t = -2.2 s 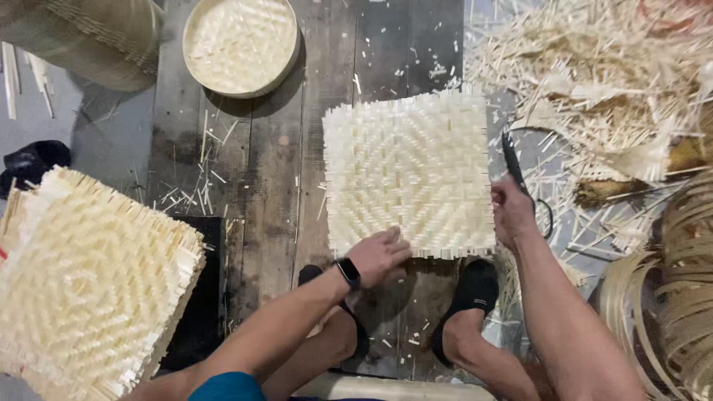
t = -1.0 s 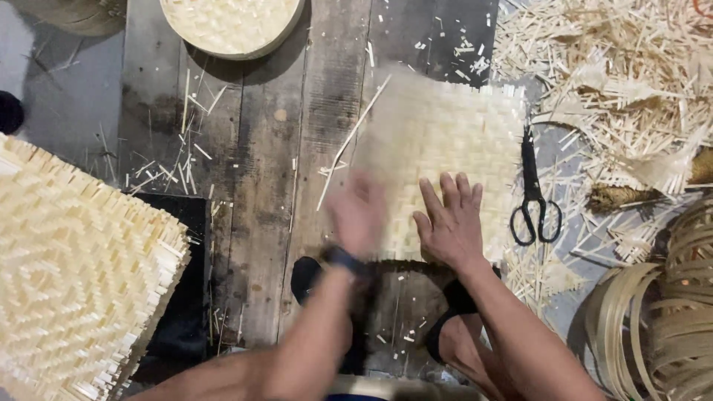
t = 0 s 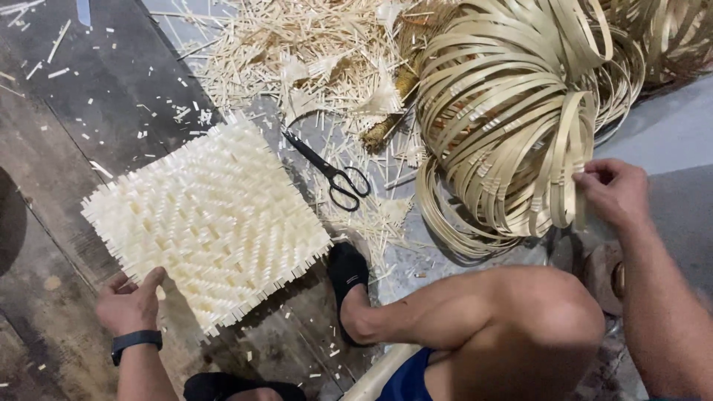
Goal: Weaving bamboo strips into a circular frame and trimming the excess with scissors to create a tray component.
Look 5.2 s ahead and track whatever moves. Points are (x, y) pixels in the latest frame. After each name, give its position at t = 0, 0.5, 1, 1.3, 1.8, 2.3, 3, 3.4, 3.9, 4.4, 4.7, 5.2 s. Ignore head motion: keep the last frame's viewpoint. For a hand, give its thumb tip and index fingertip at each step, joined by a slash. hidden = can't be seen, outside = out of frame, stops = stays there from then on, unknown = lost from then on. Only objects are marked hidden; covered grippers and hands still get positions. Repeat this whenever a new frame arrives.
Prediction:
bamboo strip hoop: (570, 156) (563, 92) (252, 211) (237, 249) (262, 315) (342, 310) (173, 189) (208, 223) (210, 227) (214, 230) (213, 228) (222, 227)
left hand: (158, 271)/(125, 281) (199, 212)/(151, 195) (222, 260)/(226, 224) (208, 292)/(209, 257) (181, 276)/(216, 258) (154, 214)/(202, 279) (45, 298)/(86, 294) (48, 262)/(76, 282) (138, 281)/(125, 278) (140, 283)/(135, 282) (144, 284)/(138, 282) (150, 280)/(145, 280)
right hand: (576, 178)/(587, 171) (556, 132)/(563, 126) (265, 228)/(232, 183) (253, 249)/(242, 240) (213, 272)/(198, 233) (212, 265)/(220, 254) (283, 137)/(259, 161) (282, 148)/(284, 174) (268, 190)/(268, 180) (271, 196)/(275, 189) (272, 197)/(276, 190) (282, 200)/(281, 193)

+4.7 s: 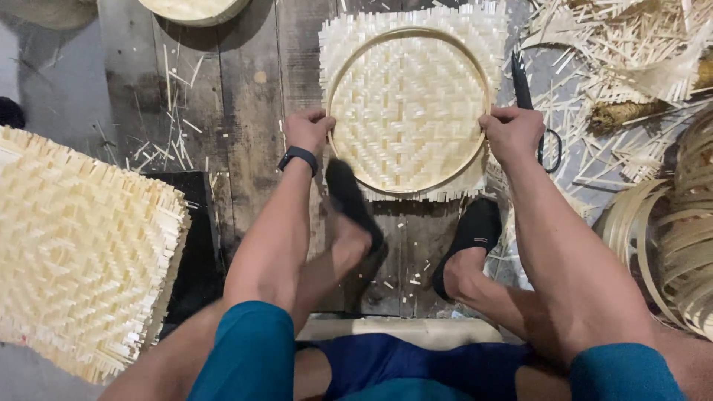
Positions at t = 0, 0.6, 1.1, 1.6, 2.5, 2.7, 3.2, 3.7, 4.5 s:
pale woven bamboo mat: (410, 106) (410, 106) (425, 97) (421, 100) (414, 114) (401, 94) (396, 121) (412, 126) (407, 143)
bamboo strip hoop: (408, 111) (411, 115) (425, 112) (421, 117) (413, 116) (401, 95) (395, 122) (410, 126) (407, 141)
left hand: (331, 121)/(327, 117) (334, 121)/(328, 118) (416, 26)/(417, 23) (417, 34)/(417, 31) (362, 63)/(347, 88) (323, 55)/(320, 60) (324, 93)/(335, 104) (296, 100)/(316, 110) (380, 153)/(369, 118)
right hand: (484, 119)/(491, 114) (486, 127)/(489, 120) (380, 187)/(384, 138) (407, 111)/(415, 110) (476, 32)/(460, 37) (515, 29)/(508, 40) (482, 118)/(475, 122) (511, 93)/(494, 99) (419, 135)/(416, 93)

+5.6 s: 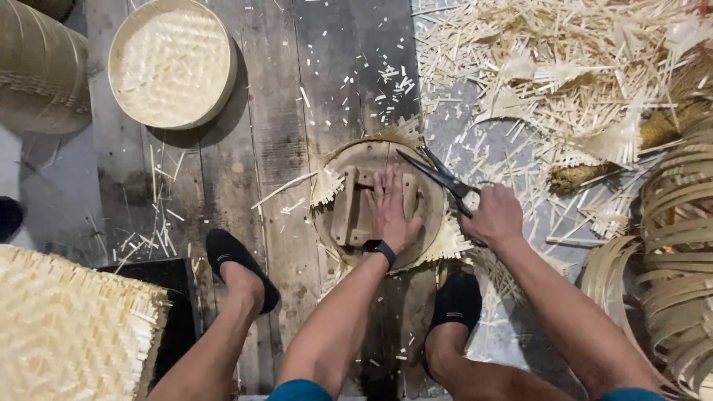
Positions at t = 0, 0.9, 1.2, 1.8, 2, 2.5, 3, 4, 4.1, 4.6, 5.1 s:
pale woven bamboo mat: (381, 206) (380, 206) (370, 210) (370, 213) (366, 212) (367, 213) (364, 211) (372, 210) (371, 208) (371, 208) hidden
bamboo strip hoop: (380, 205) (380, 206) (372, 210) (370, 213) (366, 212) (367, 213) (364, 211) (372, 211) stops
round wooden mold: (379, 204) (378, 206) (371, 208) (370, 212) (366, 212) (367, 212) (364, 211) (371, 210) stops
black scissors: (451, 185) (438, 167) (458, 172) (443, 169) (444, 169) (454, 170) (452, 168) (450, 177) (456, 171) stops
left hand: (418, 214)/(395, 167) (405, 238)/(412, 186) (422, 210)/(370, 189) (409, 240)/(381, 196) (399, 242)/(379, 198) (369, 251)/(387, 218) (370, 245)/(392, 218) (396, 248)/(396, 191) (387, 258)/(403, 204) (388, 254)/(402, 204) (411, 245)/(388, 200)
right hand: (462, 211)/(488, 201) (457, 180)/(481, 168) (486, 200)/(507, 179) (440, 193)/(474, 160) (458, 182)/(477, 178) (464, 192)/(486, 181) (476, 172)/(481, 172) (466, 181)/(480, 173) (483, 174)/(494, 174) (484, 187)/(492, 176) (479, 181)/(493, 174)

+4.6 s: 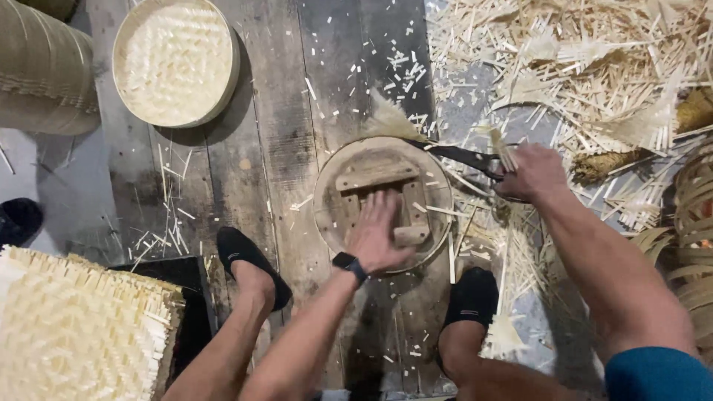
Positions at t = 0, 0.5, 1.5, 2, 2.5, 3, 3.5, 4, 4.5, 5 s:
pale woven bamboo mat: (382, 205) hidden hidden hidden hidden hidden hidden hidden hidden (399, 174)
bamboo strip hoop: (382, 205) (383, 208) (384, 214) (396, 219) (389, 219) (393, 222) (395, 220) (396, 207) (394, 203) (405, 178)
round wooden mold: (382, 204) (383, 207) (384, 213) (396, 221) (396, 221) (396, 221) (396, 221) (394, 207) (394, 206) (423, 213)
black scissors: (474, 159) (474, 162) (445, 154) (565, 187) (635, 143) (538, 178) stops
left hand: (400, 252)/(415, 201) (424, 243)/(400, 196) (388, 266)/(407, 221) (399, 157)/(395, 141) (410, 163)/(411, 148) (434, 162)/(422, 159) (383, 140)/(376, 140) (331, 194)/(327, 190) (363, 262)/(359, 258) (370, 244)/(347, 202)
right hand: (501, 182)/(510, 171) (496, 176)/(511, 168) (479, 171)/(493, 164) (566, 219)/(592, 224) (626, 169)/(643, 178) (462, 220)/(468, 216) (459, 230)/(461, 230) (462, 221)/(465, 213) (458, 232)/(462, 229) (458, 187)/(419, 168)

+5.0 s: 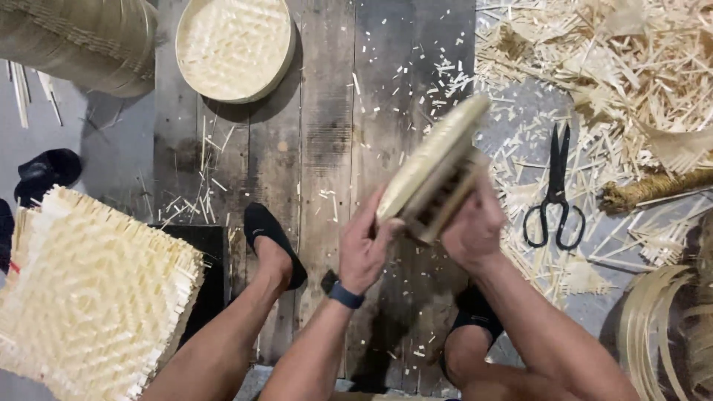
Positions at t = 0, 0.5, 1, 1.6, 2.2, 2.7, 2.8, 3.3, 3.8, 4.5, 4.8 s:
pale woven bamboo mat: (429, 154) (360, 148) (394, 172) (208, 27) (229, 44) stops
bamboo strip hoop: (435, 158) (360, 148) (394, 172) (209, 29) (229, 44) stops
round wooden mold: (448, 192) (464, 187) (440, 187) (412, 188) stops
yellowish woven bamboo mat: (95, 299) (95, 299) (95, 299) (95, 299) (95, 299) (95, 299) (90, 311) (86, 308) (58, 273) (425, 183) (433, 193)
yellowish woven bamboo mat: hidden hidden hidden hidden hidden hidden hidden hidden (105, 311) (129, 251) (129, 251)
left hand: (396, 214)/(377, 176) (279, 102)/(283, 120) (457, 249)/(443, 203) (242, 95)/(248, 85) (239, 108)/(218, 81) (186, 334)/(122, 288) (187, 335)/(128, 288) (203, 321)/(175, 273) (247, 295)/(244, 258) (415, 260)/(425, 248) (392, 211)/(362, 183)
right hand: (483, 169)/(446, 154) (502, 197)/(469, 183) (477, 246)/(453, 257) (494, 256)/(476, 267) (488, 252)/(475, 270) (469, 247)/(457, 263) (469, 248)/(457, 259) (468, 252)/(451, 259) (469, 251)/(451, 258) (538, 196)/(504, 195) (490, 207)/(501, 215)

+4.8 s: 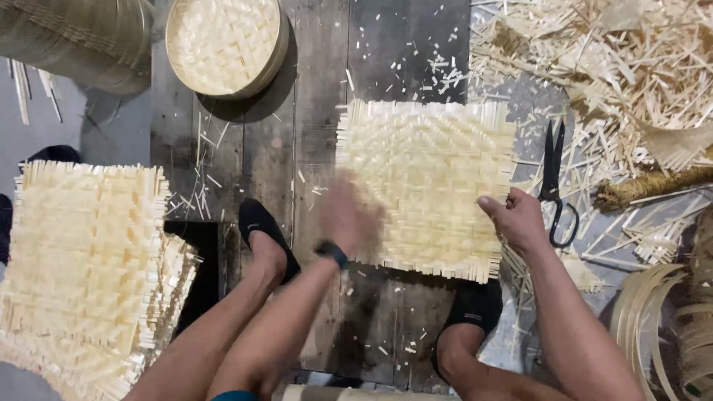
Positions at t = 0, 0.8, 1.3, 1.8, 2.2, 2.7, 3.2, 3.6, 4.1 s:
yellowish woven bamboo mat: (426, 187) (461, 198) (418, 182) (401, 175) (406, 173) (409, 188) stops
bamboo strip hoop: hidden hidden hidden outside outside (607, 32) (451, 145) (439, 163) (424, 164)
left hand: (381, 205)/(350, 176) (429, 260)/(431, 252) (357, 183)/(345, 186) (351, 182)/(327, 169) (356, 181)/(326, 163) (363, 97)/(411, 80) (304, 127)/(323, 138) (316, 114)/(325, 141) (308, 88)/(323, 116)
right hand: (481, 201)/(492, 209) (404, 222)/(408, 191) (423, 221)/(429, 186) outside outside (507, 246)/(498, 217) (600, 57)/(559, 82) (586, 97)/(533, 144) (544, 99)/(543, 151)

